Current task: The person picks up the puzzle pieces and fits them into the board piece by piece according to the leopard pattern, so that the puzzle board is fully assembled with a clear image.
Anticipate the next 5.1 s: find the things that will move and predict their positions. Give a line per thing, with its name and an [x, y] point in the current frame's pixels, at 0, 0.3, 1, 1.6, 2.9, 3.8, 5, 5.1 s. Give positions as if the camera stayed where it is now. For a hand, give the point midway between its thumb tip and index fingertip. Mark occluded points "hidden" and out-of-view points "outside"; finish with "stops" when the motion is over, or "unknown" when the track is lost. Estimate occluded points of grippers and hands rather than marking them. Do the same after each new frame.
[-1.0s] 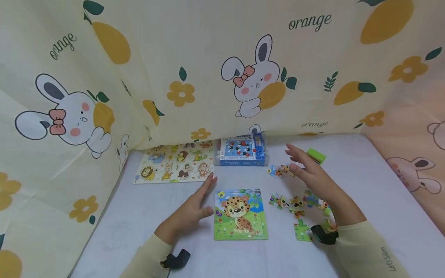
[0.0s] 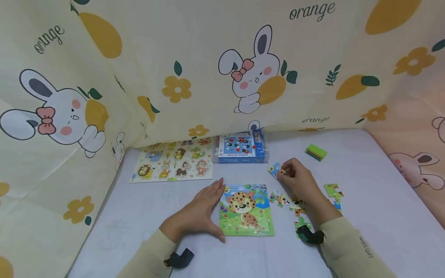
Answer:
blue corner puzzle piece with yellow flower: [277, 170] [273, 167] [235, 195] stops
leopard forehead puzzle piece: [292, 168] [292, 168] [292, 168] [292, 168] [292, 168] [293, 168] [286, 173] [284, 175]
right hand: [284, 171] [277, 171] [248, 207] [236, 211] [300, 153] [300, 168] [296, 170] [295, 169]

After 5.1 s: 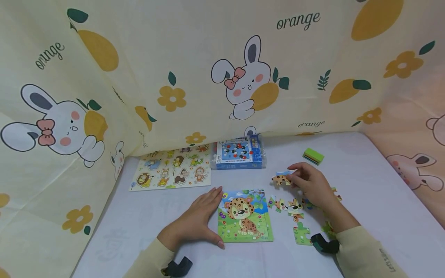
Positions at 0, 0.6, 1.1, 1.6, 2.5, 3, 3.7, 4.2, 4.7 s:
leopard forehead puzzle piece: [282, 179] [258, 189] [243, 201] stops
right hand: [292, 173] [268, 182] [253, 195] [252, 195] [244, 208] [243, 209] [276, 172] [280, 176] [274, 196]

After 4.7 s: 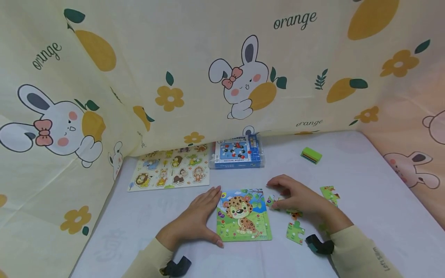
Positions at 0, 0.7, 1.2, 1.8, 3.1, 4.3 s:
green puzzle piece with purple butterfly: [275, 201] [274, 199] [271, 194] [261, 196] [229, 213] [227, 211]
right hand: [272, 195] [273, 201] [271, 192] [265, 190] [239, 211] [241, 206]

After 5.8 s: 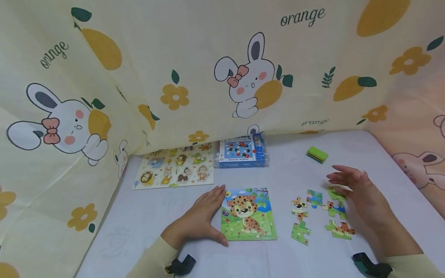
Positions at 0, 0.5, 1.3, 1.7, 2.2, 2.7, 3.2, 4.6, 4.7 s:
blue corner puzzle piece with branches: [315, 198] [315, 198] [316, 197] [301, 196] [285, 200] [265, 198] [260, 197] [259, 193] [258, 193]
right hand: [348, 168] [334, 180] [318, 192] [306, 191] [291, 193] [275, 193] [267, 191] [258, 209] [258, 211]

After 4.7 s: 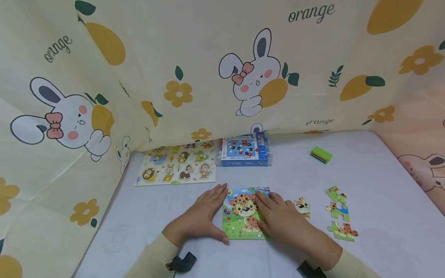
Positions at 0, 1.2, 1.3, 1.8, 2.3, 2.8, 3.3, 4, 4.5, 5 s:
leopard face puzzle piece: [302, 205] [302, 205] [302, 205] [302, 205] [302, 205] [302, 205] [302, 205] [301, 201] [301, 199] [294, 198]
right hand: [259, 210] [254, 214] [254, 213] [247, 213] [264, 195] [307, 178] [298, 204] [297, 200] [296, 198] [291, 192]

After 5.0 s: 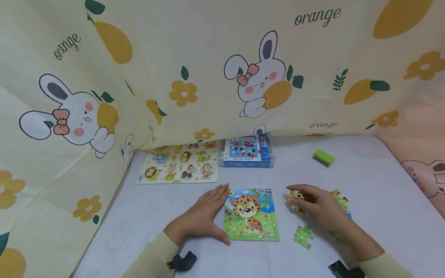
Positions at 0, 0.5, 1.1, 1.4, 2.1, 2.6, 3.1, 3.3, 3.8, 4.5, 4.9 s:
leopard face puzzle piece: [296, 200] [275, 210] [252, 209] [248, 209] stops
green puzzle piece with leopard paws: [341, 198] [341, 198] [341, 198] [341, 198] [341, 198] [341, 198] [341, 198] [341, 198] [338, 197] [327, 189] [293, 204]
right hand: [292, 194] [275, 203] [259, 205] [257, 204] [276, 193] [332, 176] [353, 173] [345, 181] [337, 195] [328, 185] [299, 197]

